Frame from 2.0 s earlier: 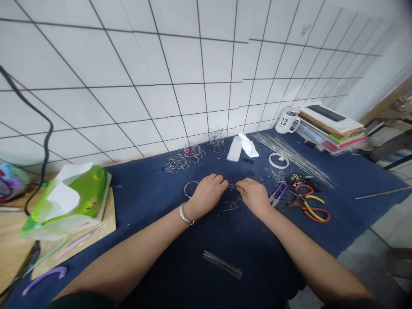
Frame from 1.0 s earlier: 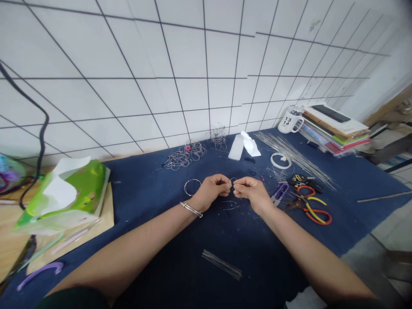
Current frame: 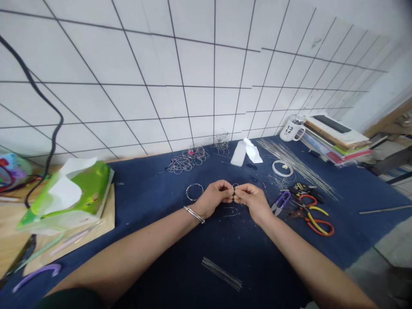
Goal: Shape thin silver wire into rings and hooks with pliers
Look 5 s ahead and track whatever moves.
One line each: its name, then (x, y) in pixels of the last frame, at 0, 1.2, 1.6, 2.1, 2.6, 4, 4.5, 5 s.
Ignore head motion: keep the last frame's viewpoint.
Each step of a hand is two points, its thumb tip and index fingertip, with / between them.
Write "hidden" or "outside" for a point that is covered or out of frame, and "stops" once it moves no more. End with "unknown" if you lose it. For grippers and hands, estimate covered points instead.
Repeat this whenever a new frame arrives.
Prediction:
left hand: (235, 191)/(233, 192) (225, 189)/(227, 193) (227, 191)/(225, 193) (228, 193)/(226, 195) (229, 196)/(227, 197) (233, 193)/(233, 192) stops
right hand: (239, 191)/(237, 190) (247, 190)/(244, 193) (248, 194)/(242, 193) (246, 194)/(246, 199) (245, 196)/(244, 199) (240, 193)/(239, 192) stops

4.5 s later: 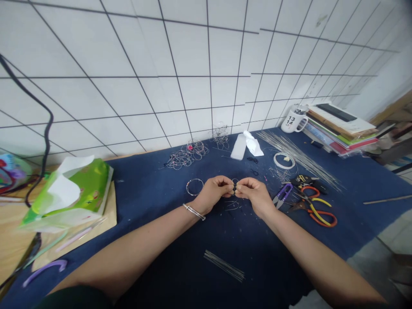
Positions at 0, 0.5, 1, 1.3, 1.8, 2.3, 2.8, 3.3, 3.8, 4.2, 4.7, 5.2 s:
left hand: (234, 186)/(234, 186) (234, 187)/(233, 186) (232, 197)/(234, 198) (228, 189)/(229, 189) (228, 185)/(230, 185) (227, 186)/(229, 187) (228, 187)/(230, 186) (225, 184)/(229, 184) (230, 184)/(234, 183) (232, 186)/(234, 185) stops
right hand: (241, 186)/(239, 185) (240, 186)/(238, 186) (247, 185)/(244, 183) (245, 186)/(245, 189) (249, 184)/(247, 186) (246, 187)/(243, 188) (246, 187)/(243, 188) (245, 188)/(241, 189) (244, 186)/(241, 187) (242, 186)/(240, 186) stops

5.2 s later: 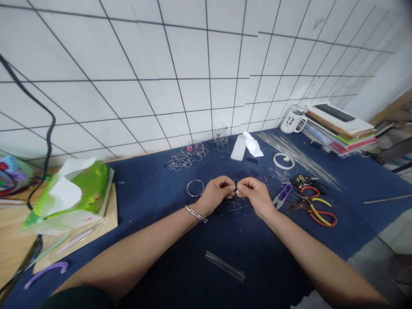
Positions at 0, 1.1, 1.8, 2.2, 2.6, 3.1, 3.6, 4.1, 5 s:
left hand: (236, 187)/(234, 188) (234, 191)/(234, 195) (226, 185)/(227, 187) (227, 186)/(227, 187) (230, 188)/(229, 189) (229, 189)/(230, 189) (226, 186)/(231, 185) (232, 189)/(234, 189) (236, 189)/(234, 189)
right hand: (241, 186)/(240, 187) (245, 189)/(245, 189) (249, 184)/(247, 187) (249, 186)/(245, 187) (249, 189)/(245, 191) (247, 189)/(243, 190) (246, 188)/(240, 188) (242, 190)/(241, 188) (239, 189)/(240, 188)

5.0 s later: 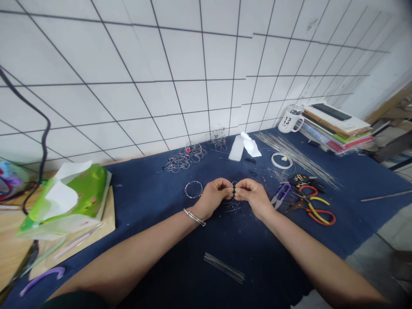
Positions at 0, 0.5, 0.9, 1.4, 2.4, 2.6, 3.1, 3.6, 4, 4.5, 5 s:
thin silver wire piece: hidden hidden hidden (239, 189) (236, 186) (236, 187) (236, 187) (235, 188) (234, 185) (234, 182) (235, 181)
left hand: (233, 189)/(232, 189) (233, 189)/(232, 188) (232, 187)/(232, 185) (232, 192)/(237, 192) (227, 188)/(228, 188) (228, 189)/(228, 189) (229, 190)/(231, 189) (226, 189)/(228, 190) (224, 187)/(228, 187) (227, 186)/(232, 185) (230, 188)/(232, 187)
right hand: (237, 190)/(238, 189) (236, 190)/(237, 189) (241, 190)/(238, 188) (246, 189)/(246, 191) (246, 187)/(244, 189) (247, 188)/(245, 191) (246, 189)/(244, 192) (245, 190)/(243, 192) (243, 188)/(240, 188) (244, 187)/(240, 188) (241, 188)/(238, 187)

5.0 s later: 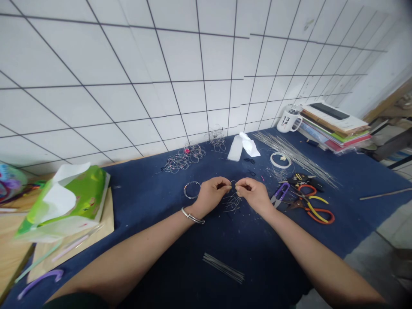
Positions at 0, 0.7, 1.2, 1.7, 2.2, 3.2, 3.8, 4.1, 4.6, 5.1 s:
bundle of short straight silver wires: (223, 269) (223, 269) (223, 269) (223, 269) (223, 269) (223, 269) (216, 261) (212, 266) stops
left hand: (229, 188)/(231, 187) (232, 188)/(231, 188) (232, 187)/(231, 188) (232, 187)/(231, 187) (229, 189)/(231, 186) (230, 193)/(237, 193) (229, 187)/(233, 186) (229, 186)/(232, 185) (228, 186)/(232, 185) (229, 190)/(233, 188)
right hand: (240, 188)/(237, 187) (237, 186)/(236, 187) (237, 187)/(236, 187) (238, 187)/(236, 187) (245, 182)/(242, 183) (245, 189)/(244, 190) (221, 285)/(226, 258) (226, 275)/(225, 267) (225, 278)/(228, 269) (222, 274)/(227, 271)

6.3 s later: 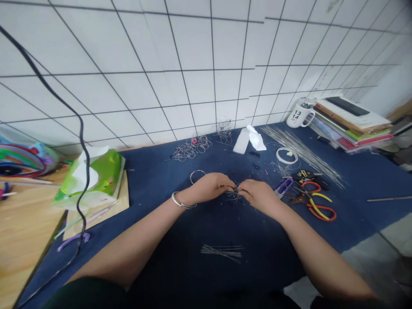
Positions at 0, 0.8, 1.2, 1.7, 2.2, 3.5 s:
bunch of bent silver wire loops: (234, 195) (238, 191) (239, 191) (241, 192) (240, 184) (242, 179)
few straight silver wires: (237, 188) (248, 173) (252, 169) (256, 167) (257, 166) (238, 193)
left hand: (232, 188)/(236, 190) (237, 193)/(238, 186) (238, 195)/(237, 190) (238, 195)/(237, 189) (239, 187)/(237, 183) (228, 189)/(232, 193)
right hand: (241, 192)/(241, 195) (256, 177)/(257, 179) (260, 175)/(260, 176) (263, 172)/(263, 174) (264, 171)/(264, 173) (245, 193)/(245, 196)

